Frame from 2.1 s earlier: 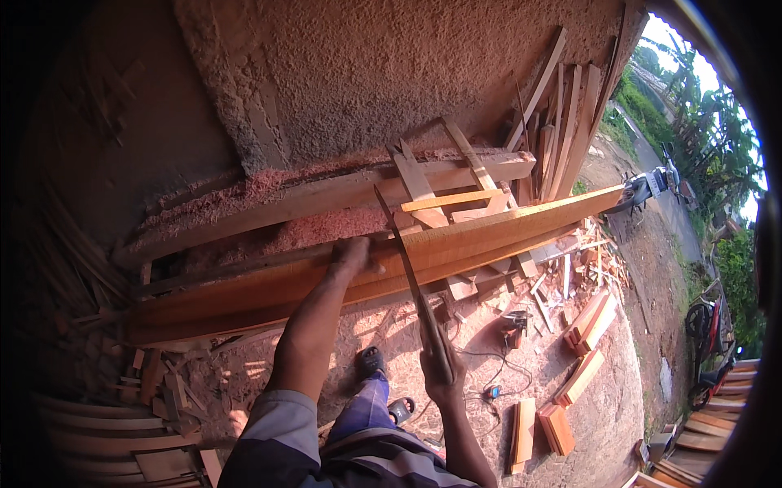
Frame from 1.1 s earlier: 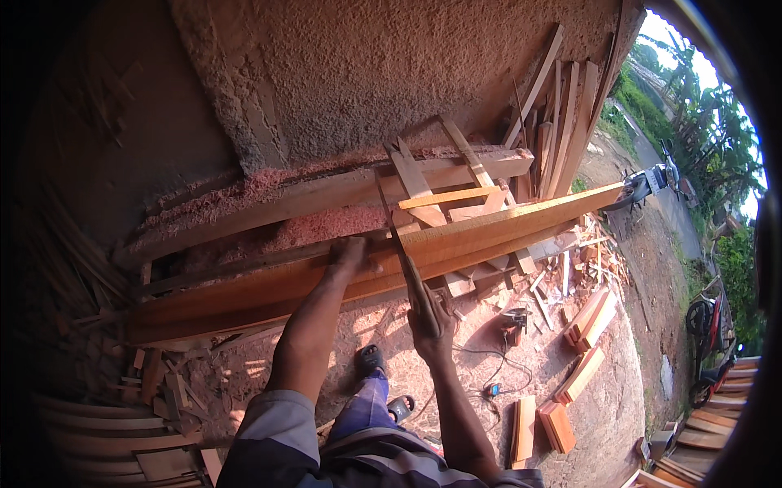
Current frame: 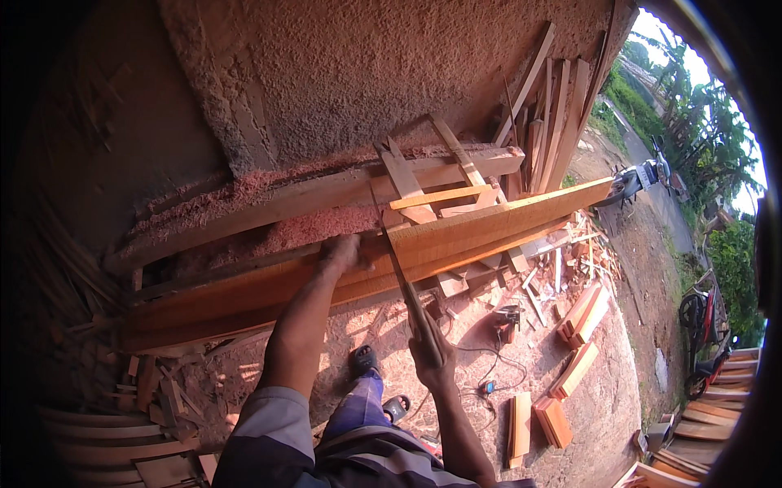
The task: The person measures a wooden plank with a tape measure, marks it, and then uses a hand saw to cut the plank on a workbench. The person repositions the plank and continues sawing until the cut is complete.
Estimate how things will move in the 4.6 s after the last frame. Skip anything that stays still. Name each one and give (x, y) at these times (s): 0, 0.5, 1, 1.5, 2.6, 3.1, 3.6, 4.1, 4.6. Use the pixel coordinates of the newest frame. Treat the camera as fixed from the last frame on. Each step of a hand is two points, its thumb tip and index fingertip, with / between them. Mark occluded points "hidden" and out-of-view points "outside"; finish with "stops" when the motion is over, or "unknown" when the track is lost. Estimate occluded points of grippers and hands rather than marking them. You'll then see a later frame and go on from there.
hand saw: (404, 278) (400, 269) (393, 251) (392, 247) (396, 275) (389, 245) (389, 245) (392, 259) (385, 278)
orange wooden plank: (373, 256) (373, 255) (372, 257) (375, 258) (376, 248) (373, 251) (374, 259) (376, 260) (363, 272)
left hand: (370, 269)/(361, 245) (367, 273)/(358, 246) (369, 269)/(362, 246) (369, 268)/(359, 246) (364, 268)/(354, 247) (363, 269)/(355, 246) (369, 273)/(357, 254) (372, 273)/(361, 254) (355, 285)/(344, 267)
right hand: (413, 343)/(423, 316) (410, 337)/(421, 309) (401, 317)/(413, 289) (400, 314)/(412, 287) (400, 335)/(413, 307) (391, 309)/(402, 281) (392, 304)/(405, 277) (398, 314)/(410, 287) (394, 328)/(405, 301)

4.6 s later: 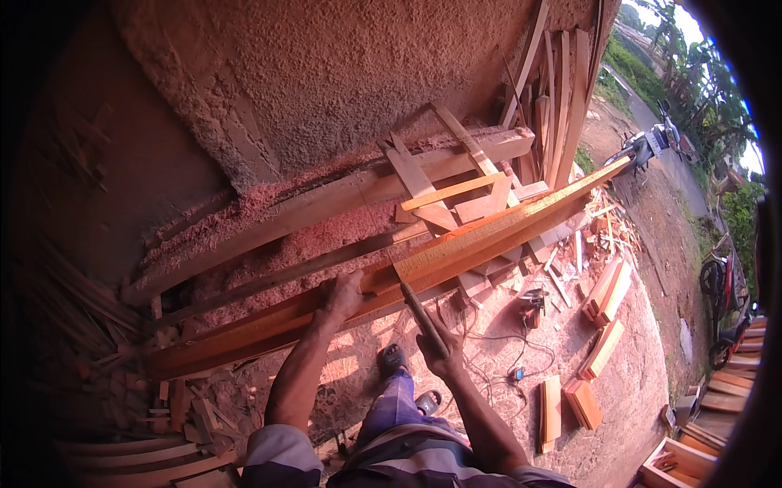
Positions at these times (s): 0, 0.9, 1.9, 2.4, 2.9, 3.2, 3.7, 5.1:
hand saw: (404, 288) (355, 296) (406, 358) (409, 361) (413, 360) (359, 293) (351, 285) (353, 292)
orange wooden plank: (381, 281) (340, 290) (335, 286) (335, 282) (335, 283) stops
left hand: (375, 295)/(361, 278) (337, 311)/(322, 300) (345, 299)/(322, 281) (337, 295)/(321, 281) (333, 293)/(318, 281) (338, 294)/(321, 277) (340, 294)/(319, 279) (339, 298)/(321, 287)
right hand: (418, 337)/(427, 309) (384, 347)/(385, 318) (434, 401)/(432, 372) (434, 409)/(437, 380) (449, 419)/(451, 391) (393, 351)/(391, 322) (386, 343)/(384, 314) (392, 362)/(395, 336)

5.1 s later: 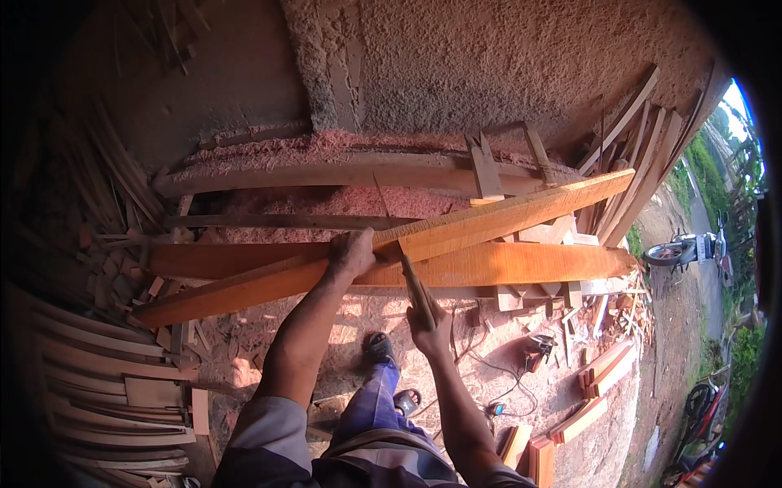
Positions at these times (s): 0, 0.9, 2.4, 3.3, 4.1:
hand saw: (402, 254) (430, 346) (432, 366) (417, 315) (420, 331)
left hand: (380, 256)/(367, 239) (380, 253)/(368, 232) (376, 261)/(408, 236) (379, 261)/(409, 236) (378, 255)/(405, 223)
right hand: (410, 336)/(424, 312) (438, 413)/(453, 387) (433, 410)/(443, 384) (422, 368)/(434, 342) (425, 391)/(438, 365)

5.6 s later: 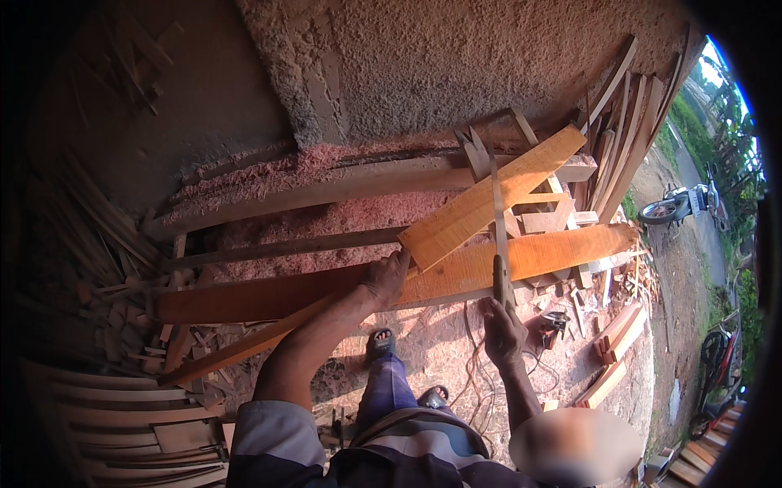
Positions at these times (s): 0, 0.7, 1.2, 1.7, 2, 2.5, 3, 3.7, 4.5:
hand saw: (500, 232) (499, 202) (498, 202) (498, 202) (498, 202) (498, 202) (498, 202) (492, 211) (549, 230)
orange wooden plank: (281, 329) (275, 338) (271, 340) (271, 331) (262, 313) (246, 214) (267, 193) (280, 188) (280, 188)
short orange plank offcut: (492, 198) (492, 198) (492, 198) (492, 198) (492, 198) (492, 198) (492, 198) (492, 198) (504, 179)
left hand: (398, 280)/(403, 247) (419, 286)/(421, 257) (428, 264)/(421, 257) (315, 321)/(287, 314) (295, 296)/(276, 296) (271, 193)/(254, 209) (272, 188)/(268, 182) (313, 217)/(308, 202) (396, 214)/(392, 218)
right hand: (490, 318)/(494, 301) (497, 279)/(485, 250) (415, 246)/(413, 241) (421, 245)/(421, 251) (419, 218)/(419, 228) (382, 190)/(391, 193) (364, 168)/(378, 173) (449, 245)/(467, 229) (515, 278)/(535, 258)

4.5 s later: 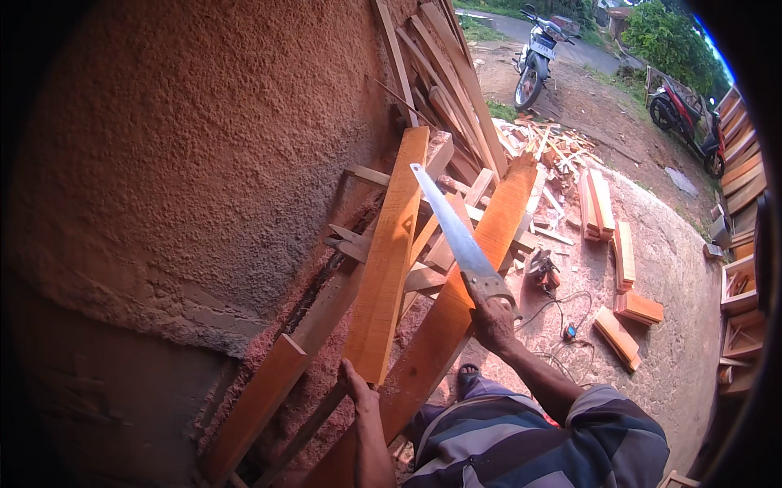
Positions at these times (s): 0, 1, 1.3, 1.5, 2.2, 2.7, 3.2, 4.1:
short orange plank offcut: (389, 250) (389, 250) (395, 248) (388, 246) (432, 161) (440, 107) (453, 106) (440, 122)
left hand: (344, 359)/(346, 357) (352, 355)/(354, 345) (367, 362)/(364, 349) (362, 368)/(349, 356) (409, 179)/(385, 173) (440, 68)/(431, 68) (425, 69)/(411, 58) (366, 337)/(355, 334)
right hand: (470, 315)/(470, 288) (438, 296)/(441, 278) (410, 254)/(406, 259) (404, 245)/(395, 252) (459, 165)/(432, 161) (469, 130)/(452, 123) (475, 131)/(464, 130) (443, 157)/(441, 155)

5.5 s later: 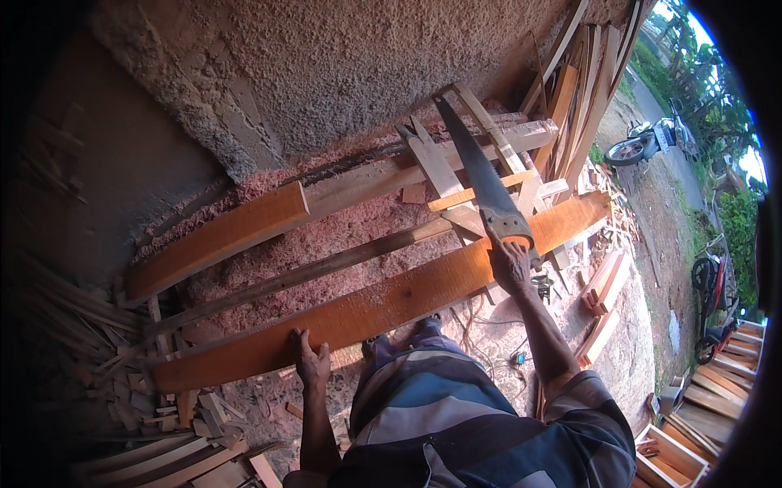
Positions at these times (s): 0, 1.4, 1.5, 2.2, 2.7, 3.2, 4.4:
hand saw: (486, 181) (421, 161) stops
long orange plank with a jagged end: (397, 299) (460, 260) (462, 261) (464, 270) (484, 262) (498, 254) (535, 236)
cross-shaped wooden jig: (523, 199) (523, 199) (523, 199) (516, 203) (521, 204) (520, 199) (550, 135)
left hand: (325, 345)/(305, 330) (317, 345)/(297, 336) (320, 345)/(297, 336) (391, 323)/(399, 288) (391, 327)/(407, 295) (381, 327)/(391, 300) (366, 301)/(374, 282)
right hand: (490, 253)/(491, 226) (470, 190)/(462, 170) (474, 208)/(467, 185) (456, 237)/(457, 206) (461, 232)/(459, 203) (482, 226)/(482, 203) (523, 129)/(532, 95)

